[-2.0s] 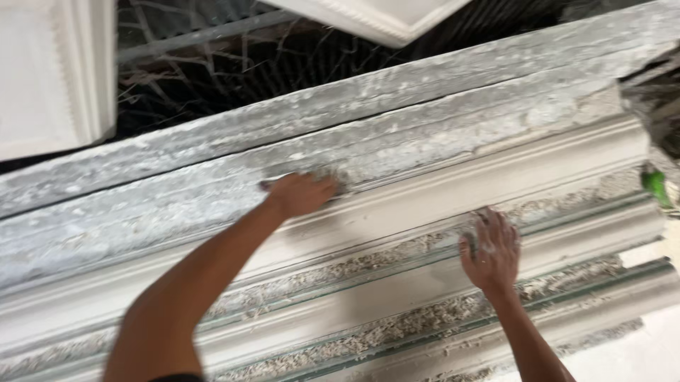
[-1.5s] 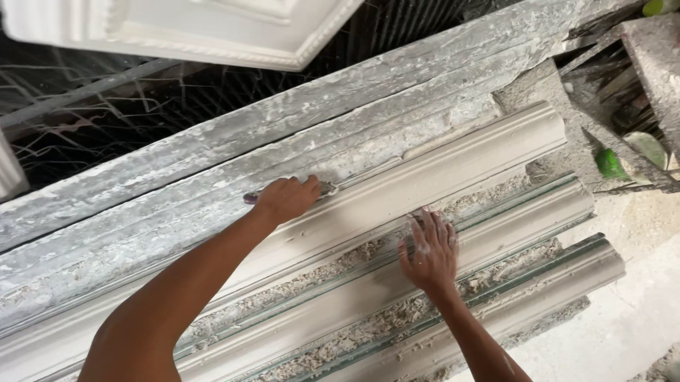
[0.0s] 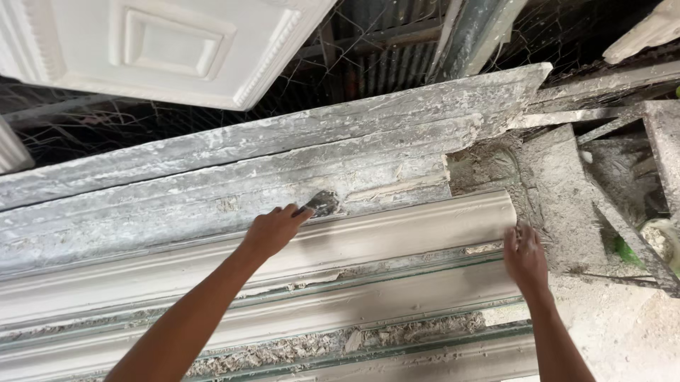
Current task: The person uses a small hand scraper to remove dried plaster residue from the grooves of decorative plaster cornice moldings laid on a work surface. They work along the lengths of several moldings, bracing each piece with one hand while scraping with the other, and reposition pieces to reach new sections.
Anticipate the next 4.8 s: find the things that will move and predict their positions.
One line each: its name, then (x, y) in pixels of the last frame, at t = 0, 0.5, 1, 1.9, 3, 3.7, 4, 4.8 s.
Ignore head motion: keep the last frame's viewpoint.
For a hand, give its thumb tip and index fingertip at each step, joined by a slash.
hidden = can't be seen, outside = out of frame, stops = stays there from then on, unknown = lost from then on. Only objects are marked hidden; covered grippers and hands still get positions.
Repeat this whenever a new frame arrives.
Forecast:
small metal hand scraper: (316, 205) (331, 201) (363, 193) (422, 183) hidden (196, 331) outside outside
long white plaster cornice molding: (212, 271) (276, 253) (290, 253) (278, 252) (284, 256) (136, 287) (123, 236) (123, 236)
left hand: (286, 224)/(304, 209) (309, 213)/(302, 213) (343, 210)/(359, 197) (403, 188)/(409, 181) (433, 174)/(432, 180) (204, 357)/(190, 348) outside outside
right hand: (510, 228)/(519, 224) (509, 246)/(524, 236) (503, 244)/(526, 232) (500, 242)/(523, 230) (501, 243)/(518, 235) (498, 179)/(500, 185) (459, 171)/(492, 158) (60, 347)/(86, 338)

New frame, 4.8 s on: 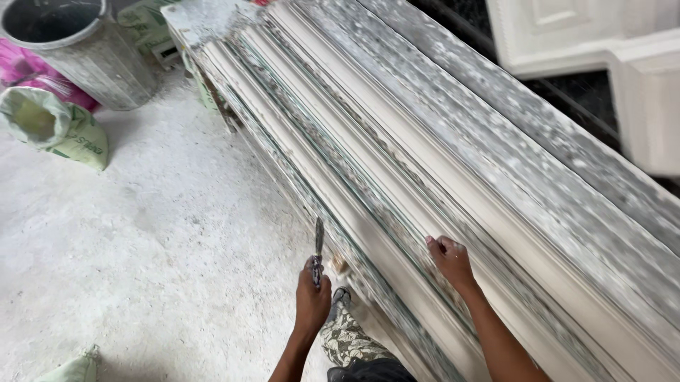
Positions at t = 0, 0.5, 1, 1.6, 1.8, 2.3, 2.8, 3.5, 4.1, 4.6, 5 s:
small metal hand scraper: (318, 250) (288, 155) (286, 53) (304, 75) (282, 56) (284, 62) (283, 57) (288, 66) (294, 70) (315, 97) (288, 60)
left hand: (325, 277)/(312, 258) (289, 174)/(282, 164) (298, 65)/(289, 56) (308, 81)/(295, 67) (298, 75)/(286, 67) (293, 69)/(286, 64) (289, 69)/(279, 57) (278, 72)/(280, 69) (280, 69)/(291, 69) (298, 90)/(303, 98) (271, 59)/(285, 59)
right hand: (428, 240)/(437, 252) (372, 148)/(371, 141) (357, 118)/(378, 109) (358, 133)/(383, 127) (357, 134)/(383, 128) (358, 134)/(383, 129) (355, 133)/(381, 127) (354, 127)/(373, 120) (333, 172)/(355, 175) (324, 165)/(343, 162) (322, 160)/(339, 156)

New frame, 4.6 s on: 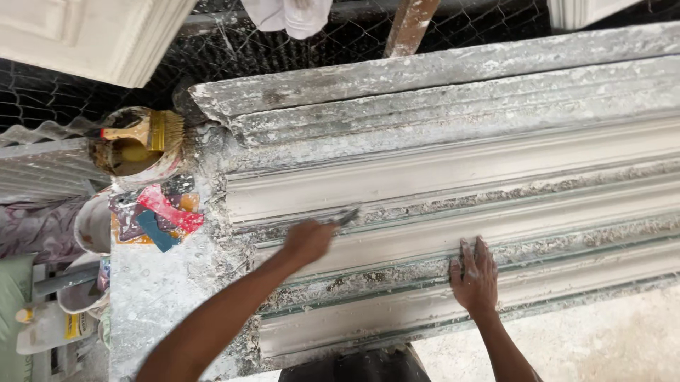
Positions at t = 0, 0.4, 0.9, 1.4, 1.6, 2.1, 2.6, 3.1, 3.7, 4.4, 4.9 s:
small metal hand scraper: (343, 220) (283, 230) (343, 222) (415, 206) (401, 208) (436, 203) (355, 214) (426, 207) (479, 193) (501, 189) (451, 204)
left hand: (323, 236)/(330, 233) (269, 252)/(281, 233) (327, 240)/(336, 233) (403, 224)/(402, 228) (385, 224)/(396, 221) (431, 211)/(419, 221) (341, 233)/(343, 227) (415, 227)/(413, 223) (463, 212)/(467, 208) (488, 211)/(483, 209) (449, 223)/(446, 219)
right hand: (454, 261)/(463, 238) (456, 263)/(463, 242) (459, 263)/(464, 243) (459, 262)/(464, 242) (461, 262)/(464, 240) (458, 261)/(465, 241) (446, 263)/(457, 245) (523, 246)/(527, 230) (565, 236)/(574, 220) (567, 237)/(578, 219) (570, 238)/(581, 220)

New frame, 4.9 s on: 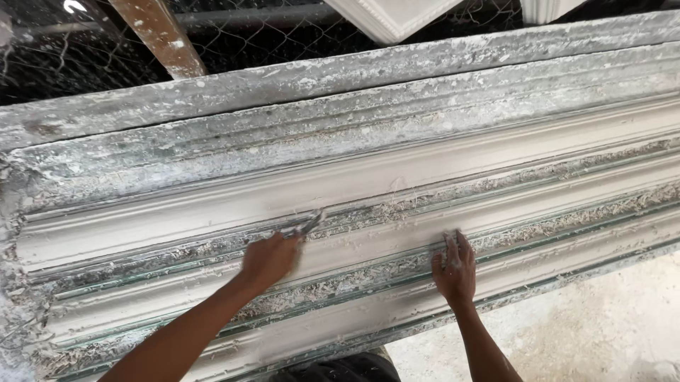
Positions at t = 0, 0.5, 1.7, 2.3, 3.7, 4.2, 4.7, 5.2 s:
small metal hand scraper: (307, 226) (341, 218) (433, 197) (380, 207) (387, 206) (498, 180) (477, 186) (460, 190)
left hand: (302, 248)/(304, 242) (325, 237)/(331, 229) (424, 217)/(418, 221) (378, 235)/(388, 207) (372, 225)/(379, 215) (488, 193)/(489, 191) (474, 199)/(477, 194) (450, 207)/(455, 199)
right hand: (439, 252)/(448, 233) (438, 255)/(448, 235) (424, 259)/(438, 242) (524, 229)/(535, 213) (518, 229)/(535, 211) (554, 224)/(562, 208) (595, 211)/(608, 197) (600, 212)/(614, 197)

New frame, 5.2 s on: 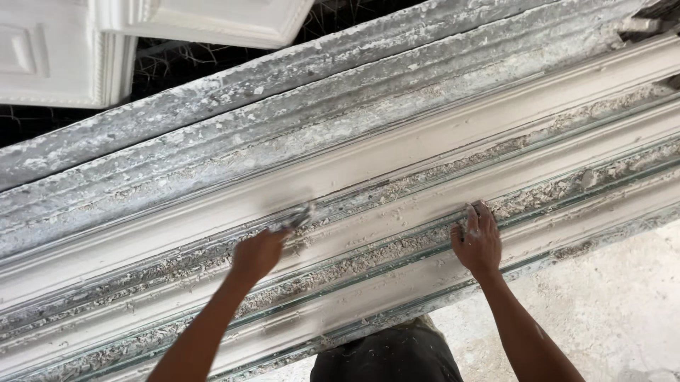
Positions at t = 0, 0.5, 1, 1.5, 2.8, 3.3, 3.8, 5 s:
small metal hand scraper: (296, 221) (439, 167) (334, 208) (441, 175) (517, 143) (502, 151) (516, 140) (579, 127)
left hand: (282, 241)/(292, 231) (426, 190)/(433, 182) (326, 229)/(330, 216) (429, 195)/(436, 190) (505, 163)/(510, 158) (490, 170)/(493, 164) (505, 159)/(512, 150) (589, 136)/(568, 153)
right hand: (457, 225)/(472, 206) (450, 231)/(460, 213) (538, 192)/(553, 172) (550, 192)/(561, 171) (546, 199)/(550, 183) (647, 157)/(659, 138) (654, 156)/(665, 137) (653, 159)/(665, 141)

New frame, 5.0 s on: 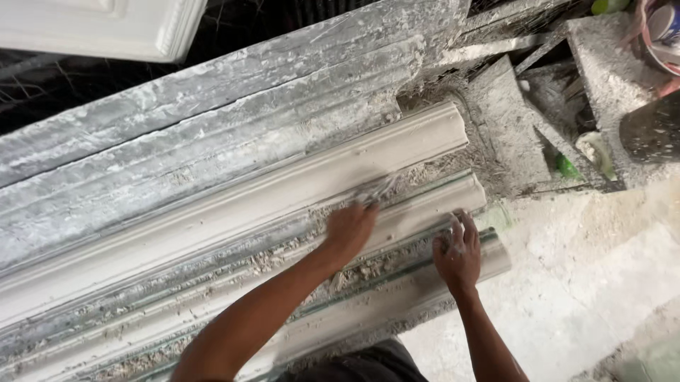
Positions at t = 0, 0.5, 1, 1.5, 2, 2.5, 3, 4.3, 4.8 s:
small metal hand scraper: (373, 195) (439, 174) (458, 172) (425, 173) (458, 161) (327, 257) (216, 356) outside outside
left hand: (377, 208)/(363, 223) (437, 192)/(438, 177) (452, 186)/(451, 177) (408, 201)/(410, 192) (453, 187)/(454, 175) (322, 281)/(315, 258) (224, 381)/(207, 363) outside outside
right hand: (440, 234)/(453, 215) (438, 242)/(451, 217) (437, 241)/(453, 218) (438, 238)/(452, 218) (440, 237)/(455, 216) (441, 228)/(454, 210) (309, 272)/(320, 274) outside outside

